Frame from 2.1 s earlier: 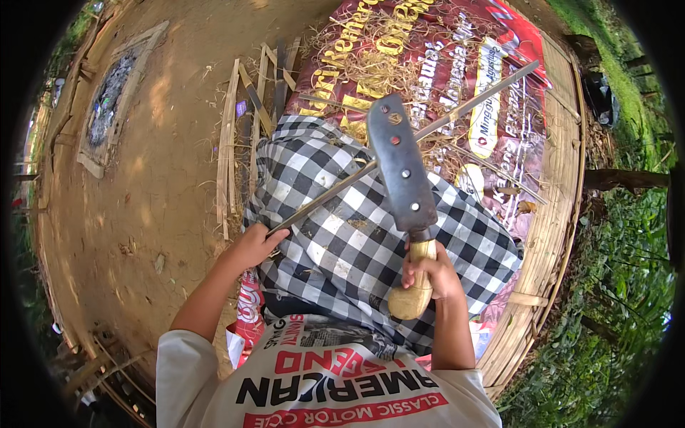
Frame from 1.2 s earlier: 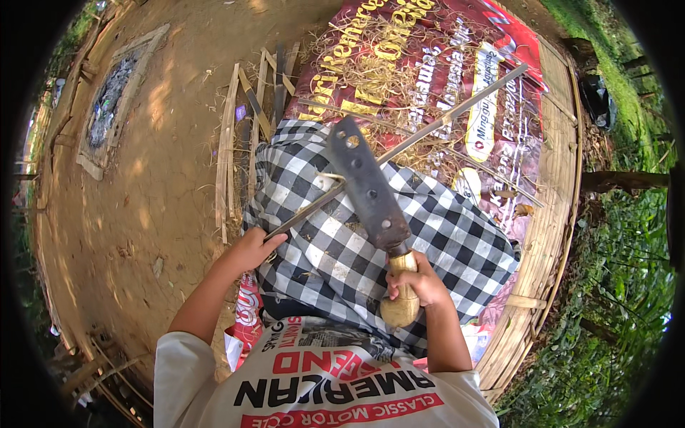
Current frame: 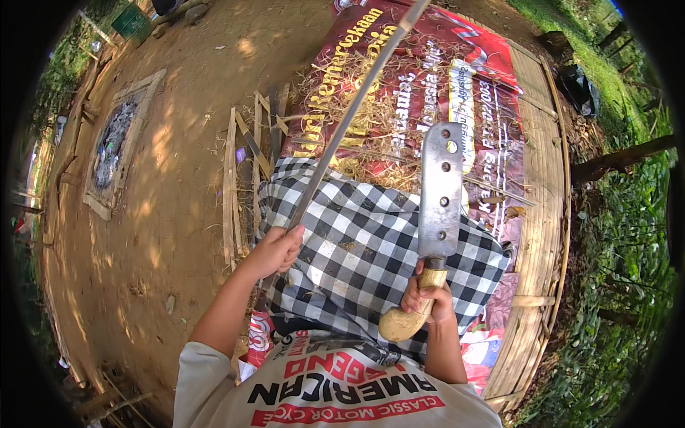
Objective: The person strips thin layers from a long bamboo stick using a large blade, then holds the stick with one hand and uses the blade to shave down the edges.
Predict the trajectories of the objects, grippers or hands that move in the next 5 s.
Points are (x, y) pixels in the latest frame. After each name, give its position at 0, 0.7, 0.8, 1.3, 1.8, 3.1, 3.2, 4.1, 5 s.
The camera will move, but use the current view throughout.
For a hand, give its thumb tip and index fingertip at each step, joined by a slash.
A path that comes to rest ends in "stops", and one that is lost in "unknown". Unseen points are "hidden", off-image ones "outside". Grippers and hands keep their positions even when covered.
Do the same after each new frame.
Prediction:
large perforated knife with wooden handle: (439, 225) (490, 250) (498, 253) (521, 260) (547, 226) (389, 229) (386, 232) (364, 228) (466, 169)
long thin bamboo strip: (349, 116) (311, 187) (316, 210) (371, 267) (382, 259) (351, 236) (351, 235) (339, 247) (367, 218)
left hand: (300, 225)/(285, 250) (384, 192)/(396, 207) (397, 213)/(413, 222) (438, 301)/(439, 267) (277, 282)/(268, 262) (293, 284)/(283, 289) (294, 284)/(283, 289) (292, 284)/(282, 290) (287, 282)/(280, 287)
right hand: (424, 292)/(419, 269) (456, 271)/(457, 268) (466, 267)/(464, 268) (480, 262)/(487, 263) (513, 238)/(515, 235) (407, 265)/(422, 240) (402, 270)/(417, 244) (389, 259)/(403, 234) (471, 203)/(489, 191)

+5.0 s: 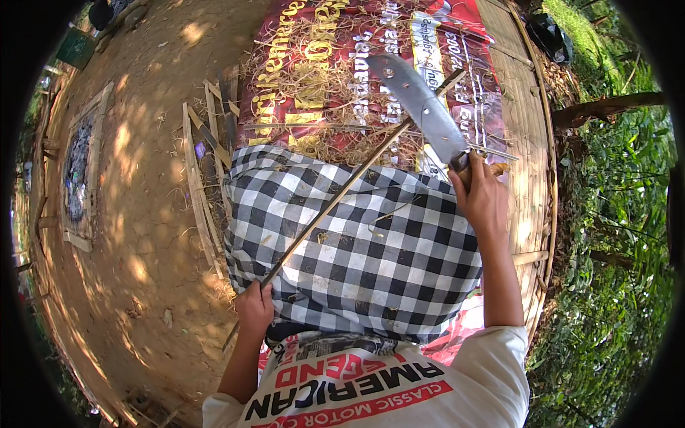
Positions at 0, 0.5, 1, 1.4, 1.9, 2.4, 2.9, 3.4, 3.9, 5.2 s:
large perforated knife with wooden handle: (443, 133) (517, 174) (404, 169) (382, 179) (375, 182) (308, 214) (328, 186) (339, 175) (321, 168) (344, 160)
long thin bamboo strip: (338, 198) (325, 163) (326, 171) (316, 205) (313, 210) (299, 231) (311, 227) (314, 221) (310, 210) (286, 212)
left hand: (267, 284)/(262, 290) (261, 280)/(259, 286) (261, 280)/(259, 287) (268, 285)/(258, 295) (266, 281)/(263, 292) (262, 281)/(258, 295) (253, 293)/(244, 296) (263, 290)/(248, 279) (268, 270)/(263, 277) (267, 253)/(262, 264)
right hand: (452, 172)/(471, 155) (512, 192)/(511, 193) (423, 226)/(444, 204) (401, 227)/(422, 203) (395, 230)/(416, 208) (338, 262)/(354, 234) (333, 240)/(342, 212) (324, 246)/(327, 205) (320, 253)/(321, 205) (354, 193)/(376, 183)

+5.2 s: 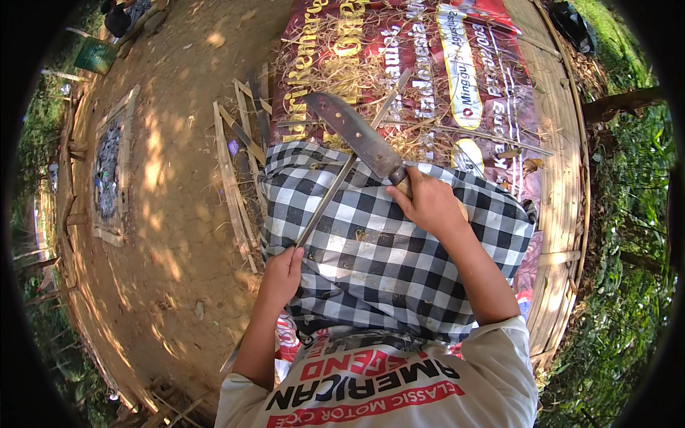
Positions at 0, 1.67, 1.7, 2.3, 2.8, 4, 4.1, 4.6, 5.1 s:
large perforated knife with wooden handle: (379, 156) (330, 205) (333, 202) (360, 192) (386, 183) (351, 192) (348, 204) (400, 154) (453, 142)
long thin bamboo strip: (321, 209) (313, 227) (315, 223) (329, 216) (335, 211) (331, 216) (324, 224) (338, 212) (343, 209)
right hand: (389, 190)/(411, 179) (363, 228)/(382, 204) (364, 228)/(382, 203) (392, 214)/(413, 191) (420, 207)/(438, 183) (379, 219)/(405, 199) (383, 221)/(404, 198) (418, 186)/(443, 172) (470, 178)/(493, 168)

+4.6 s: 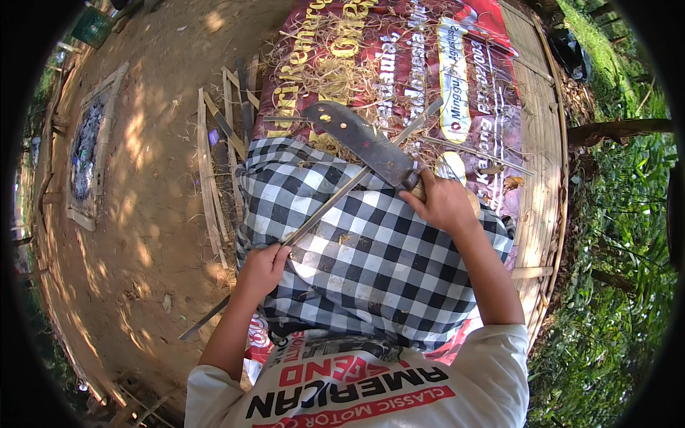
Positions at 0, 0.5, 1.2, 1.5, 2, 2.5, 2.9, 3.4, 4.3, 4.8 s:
large perforated knife with wooden handle: (387, 160) (440, 154) (435, 130) (476, 149) (493, 142) (349, 203) (333, 215) (347, 223) (381, 185) (378, 191)
long thin bamboo strip: (319, 213) (324, 210) (322, 207) (326, 195) (317, 191) (304, 218) (295, 233) (296, 235) (313, 219) (314, 224)
left hand: (287, 248)/(279, 257) (287, 247)/(277, 258) (284, 250)/(277, 256) (283, 246)/(276, 256) (275, 250)/(267, 267) (272, 267)/(263, 280) (280, 269)/(262, 283) (276, 265)/(260, 281) (274, 269)/(265, 282) (274, 275)/(266, 284)
right hand: (402, 194)/(427, 182) (454, 190)/(477, 183) (447, 167)/(468, 166) (480, 186)/(499, 182) (488, 181)/(503, 183) (374, 240)/(400, 225) (359, 246)/(384, 230) (382, 249)/(396, 226) (407, 221)/(426, 198) (403, 226)/(426, 200)

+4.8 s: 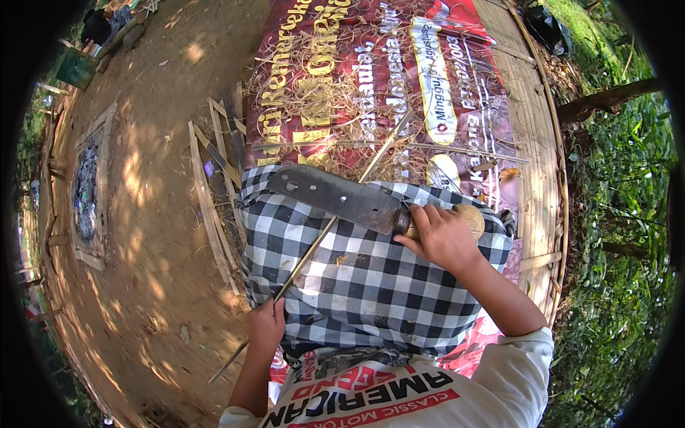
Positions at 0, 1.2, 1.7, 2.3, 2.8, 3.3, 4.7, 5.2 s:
large perforated knife with wooden handle: (370, 208) (442, 124) (430, 150) (367, 199) (397, 166) (451, 120) (402, 151) (386, 165)
long thin bamboo strip: (315, 246) (319, 243) (314, 242) (315, 242) (316, 241) (320, 243) (326, 230) (323, 230)
right hand: (400, 239)/(419, 210) (455, 157)/(478, 153) (449, 198)/(471, 181) (398, 221)/(419, 199) (423, 186)/(445, 170) (469, 151)/(479, 146) (440, 186)/(446, 175) (434, 193)/(437, 180)

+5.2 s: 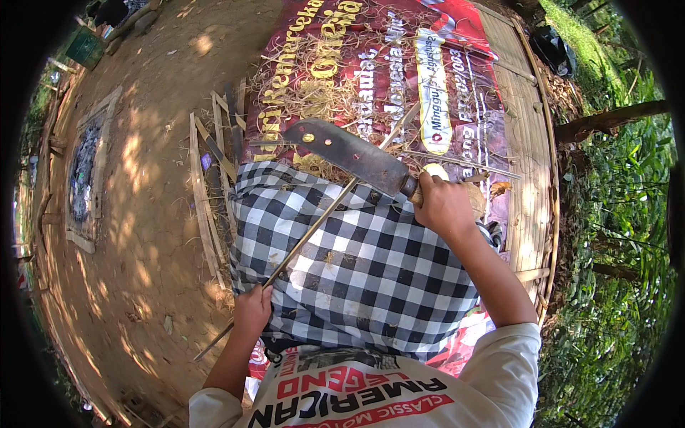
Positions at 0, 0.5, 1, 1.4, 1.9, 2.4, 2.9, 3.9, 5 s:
large perforated knife with wooden handle: (379, 169) (368, 196) (408, 166) (426, 140) (451, 134) (473, 125) (467, 124) (360, 188) (382, 200)
long thin bamboo strip: (312, 229) (311, 231) (314, 216) (308, 215) (297, 219) (344, 184) (370, 147) (369, 166) (376, 174)
left hand: (270, 287)/(262, 296) (270, 288)/(262, 298) (270, 287)/(263, 296) (267, 287)/(262, 295) (263, 293)/(258, 300) (310, 231)/(297, 242) (338, 201)/(321, 215) (335, 218)/(323, 224) (325, 242)/(314, 247)
right hand: (424, 199)/(428, 186) (418, 204)/(420, 192) (439, 193)/(445, 185) (448, 186)/(457, 180) (458, 181)/(465, 176) (464, 174)/(469, 169) (456, 174)/(463, 169) (403, 203)/(408, 191) (428, 225)/(433, 214)

